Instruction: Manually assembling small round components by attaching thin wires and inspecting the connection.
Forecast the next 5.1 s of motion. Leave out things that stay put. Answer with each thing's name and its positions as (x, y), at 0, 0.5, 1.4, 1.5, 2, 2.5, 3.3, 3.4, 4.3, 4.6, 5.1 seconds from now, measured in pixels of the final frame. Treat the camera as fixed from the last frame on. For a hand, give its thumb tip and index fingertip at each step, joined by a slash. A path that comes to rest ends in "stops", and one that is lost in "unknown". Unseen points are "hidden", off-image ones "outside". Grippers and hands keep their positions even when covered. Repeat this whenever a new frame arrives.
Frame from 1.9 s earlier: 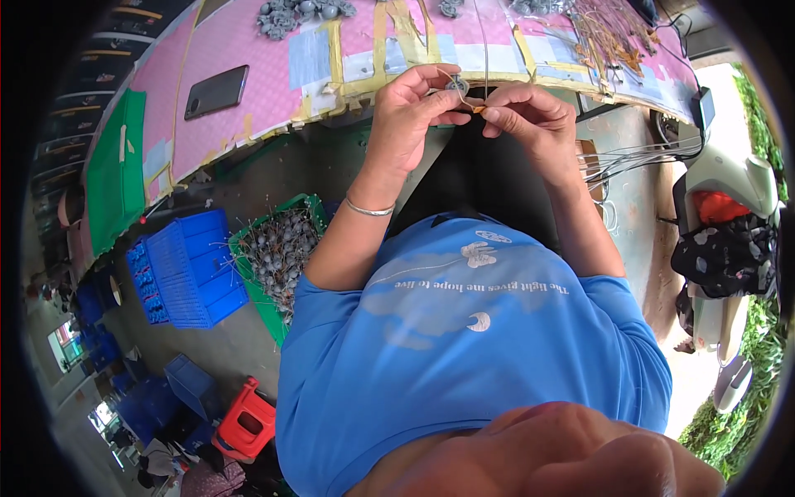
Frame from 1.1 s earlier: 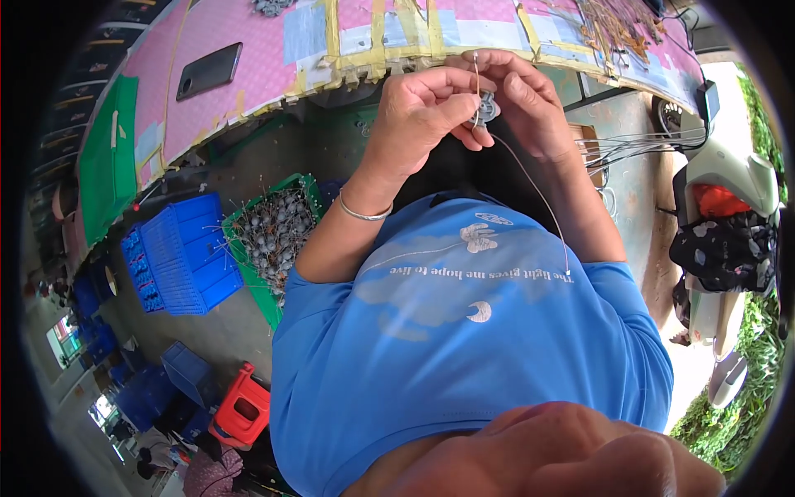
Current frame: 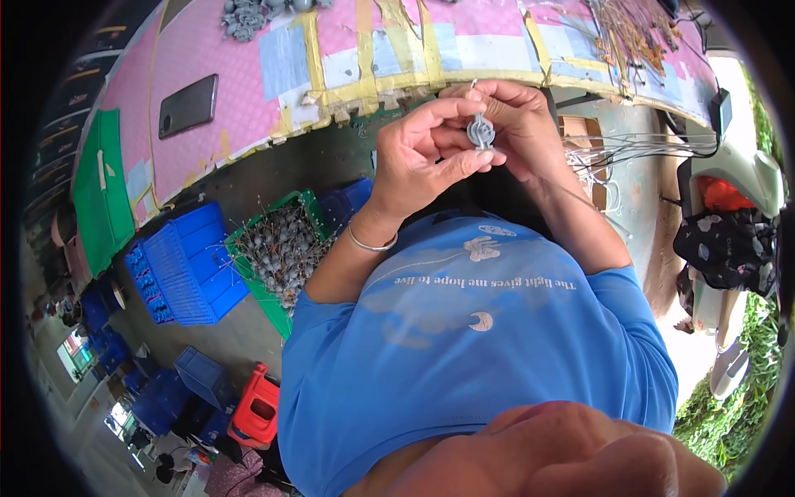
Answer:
grey round plastic base: (481, 133) (461, 161) (470, 177) (472, 181) (468, 166) (433, 136) (463, 130) (462, 122) (397, 188) hidden hidden
thin wire with orange component: (519, 165) (509, 173) (507, 187) (510, 191) (513, 171) hidden hidden hidden (417, 175) hidden hidden
grey domed plastic cap: hidden hidden hidden hidden hidden (443, 131) (470, 127) (468, 118) (399, 184) hidden hidden
left hand: (486, 151)/(480, 105) (463, 181)/(462, 138) (473, 201)/(476, 162) (474, 204)/(476, 164) (472, 186)/(469, 147) (447, 155)/(428, 113) (468, 152)/(464, 107) (473, 151)/(465, 102) (392, 202)/(383, 189) (271, 297)/(257, 286) (382, 69)/(370, 40)
right hand: (477, 97)/(466, 98) outside outside outside outside (459, 140)/(448, 115) (484, 118)/(451, 104) (485, 110)/(454, 102) (447, 150)/(433, 143) (452, 139)/(436, 130) (473, 133)/(461, 125)

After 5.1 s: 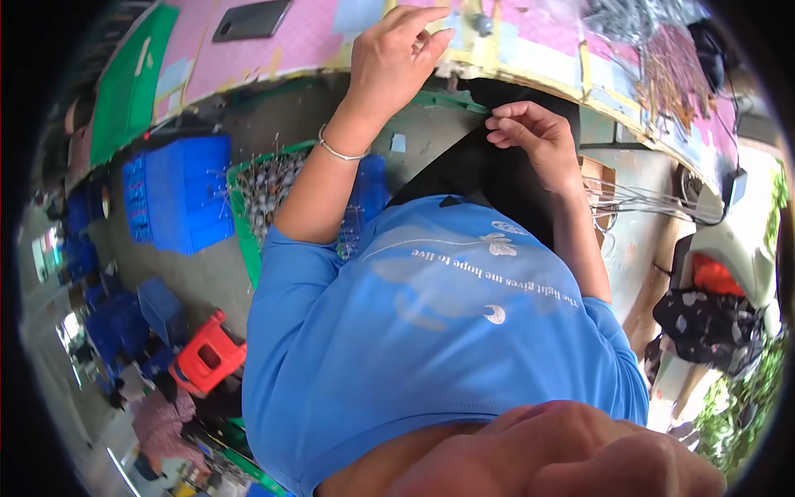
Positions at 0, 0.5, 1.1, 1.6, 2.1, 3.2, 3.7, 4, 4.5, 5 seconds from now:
grey round plastic base: (482, 24) (484, 46) (486, 75) (476, 99) (479, 100) (479, 126) (486, 136) (487, 146) (464, 102) (480, 128)
thin wire with orange component: hidden hidden (580, 64) (522, 77) (515, 104) (470, 143) (475, 159) (474, 158) (480, 133) (470, 132)
left hand: (446, 36)/(445, 9) (498, 27)/(500, 19) (488, 76)/(495, 68) (480, 104)/(485, 82) (471, 108)/(481, 81) (468, 114)/(486, 109) (481, 121)/(494, 118) (484, 131)/(495, 127) (460, 92)/(467, 85) (476, 113)/(486, 111)
right hand: (504, 122)/(495, 112) (645, 113)/(650, 106) (581, 82)/(586, 74) (499, 110)/(493, 100) (502, 126)/(492, 116) (470, 163)/(465, 162) (454, 170)/(445, 168) (499, 115)/(479, 97) (479, 139)/(472, 107) (494, 97)/(480, 100)

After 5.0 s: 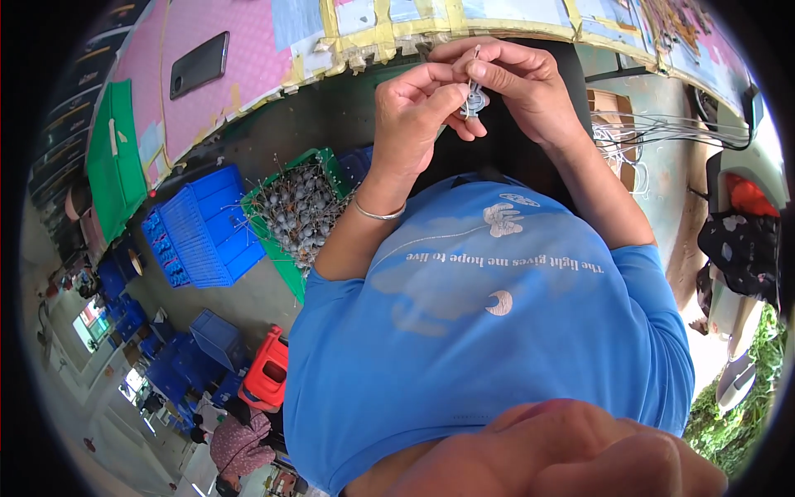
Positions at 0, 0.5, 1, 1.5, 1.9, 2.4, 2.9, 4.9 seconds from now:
grey round plastic base: (473, 101) (448, 97) (428, 119) (455, 107) (445, 86) (447, 90) (460, 91) (339, 168)
thin wire with orange component: (463, 109) (452, 112) hidden hidden hidden hidden hidden (353, 156)
grey domed plastic cap: hidden hidden hidden hidden outside (459, 85) (466, 88) (341, 165)
left hand: (463, 87)/(474, 80) (439, 104)/(441, 82) (434, 135)/(434, 99) (461, 125)/(458, 88) (457, 107)/(444, 68) (459, 106)/(439, 63) (462, 101)/(454, 73) (350, 181)/(338, 168)
right hand: (477, 63)/(464, 71) (457, 64)/(446, 69) outside outside outside (476, 98)/(462, 74) (480, 97)/(469, 81) (483, 89)/(463, 72)

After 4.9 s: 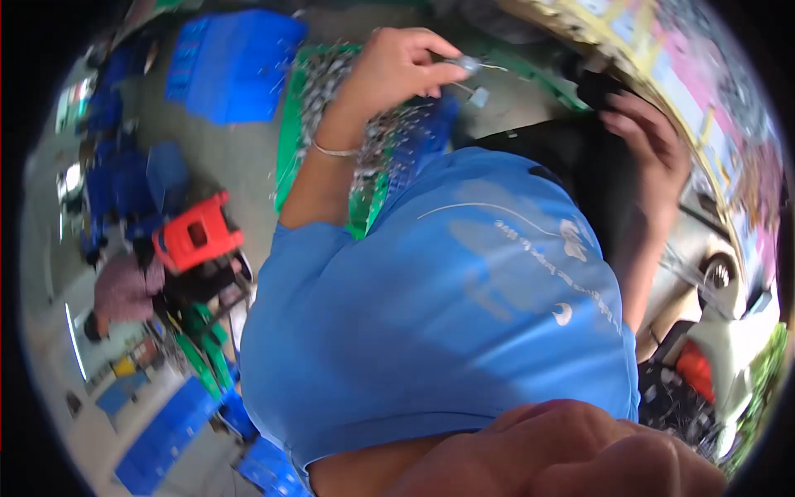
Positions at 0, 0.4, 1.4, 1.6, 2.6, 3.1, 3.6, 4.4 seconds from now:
grey round plastic base: hidden hidden hidden outside (647, 97) (633, 89) (642, 140) (609, 114)
thin wire with orange component: hidden hidden hidden hidden (672, 130) (637, 131) (611, 156) (593, 154)
left hand: (468, 82)/(461, 66) (343, 55)/(333, 45) outside outside (642, 111)/(654, 87) (633, 82)/(642, 78) (644, 124)/(653, 128) (602, 127)/(620, 101)
right hand: (621, 117)/(616, 95) (741, 163)/(745, 152) (748, 210)/(754, 206) (757, 214)/(760, 205) (683, 137)/(674, 133) (651, 137)/(643, 132) (669, 126)/(656, 112) (634, 87)/(627, 80)

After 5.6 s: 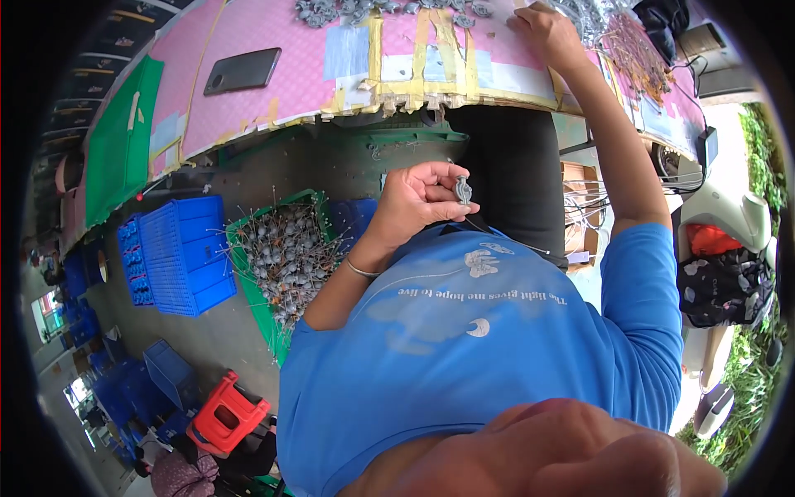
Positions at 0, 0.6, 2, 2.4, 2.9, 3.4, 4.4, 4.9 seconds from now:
grey round plastic base: (462, 190) (463, 144) (480, 136) (456, 149) hidden hidden hidden hidden
thin wire with orange component: (487, 231) (492, 170) (495, 169) (463, 198) hidden hidden hidden hidden
grey domed plastic cap: hidden (488, 103) (484, 135) (460, 147) hidden hidden hidden hidden
grey round plastic base: hidden hidden hidden hidden hidden hidden (395, 65) (481, 130)
left hand: (464, 207)/(466, 176) (469, 162)/(461, 127) (486, 152)/(478, 124) (455, 169)/(445, 156) (250, 290)/(240, 287) (349, 34)/(336, 21) (403, 65)/(395, 49) (480, 131)/(485, 117)
right hand: (516, 22)/(521, 24) (501, 109)/(496, 90) (494, 130)/(480, 120) (481, 129)/(469, 127) (450, 157)/(437, 152) (452, 171)/(443, 167) (627, 139)/(632, 134) (577, 94)/(572, 86)

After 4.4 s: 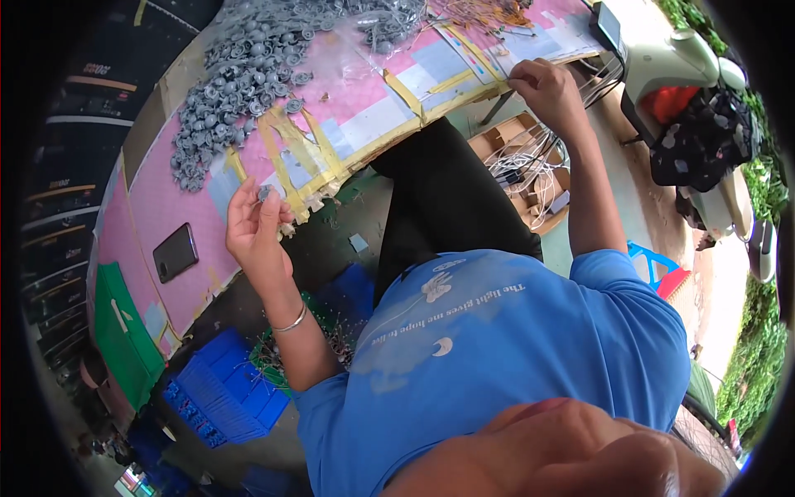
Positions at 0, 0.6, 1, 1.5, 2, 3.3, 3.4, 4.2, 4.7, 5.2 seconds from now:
grey round plastic base: (265, 194) (367, 194) (356, 185) (357, 194) (395, 220) (371, 222) (366, 223) (356, 221) (372, 205) (364, 196)
thin wire with orange component: hidden (425, 71) (369, 170) (395, 215) (420, 231) (409, 221) (405, 225) hidden hidden (356, 178)
grey domed plastic cap: hidden hidden hidden hidden hidden hidden hidden (360, 217) (376, 201) (366, 193)
left hand: (269, 191)/(257, 179) (365, 198)/(364, 179) (356, 198)/(351, 169) (342, 199)/(350, 179) (378, 216)/(387, 200) (383, 236)/(366, 206) (377, 236)/(359, 206) (371, 232)/(343, 208) (382, 220)/(360, 193) (384, 207)/(355, 186)
right hand: (514, 84)/(517, 75) (429, 89)/(421, 84) (377, 181)/(372, 176) (389, 201)/(383, 196) (389, 180)/(379, 190) (320, 41)/(329, 34) (326, 42)/(333, 36) (374, 217)/(358, 208) (381, 199)/(367, 191) (371, 182)/(358, 183)

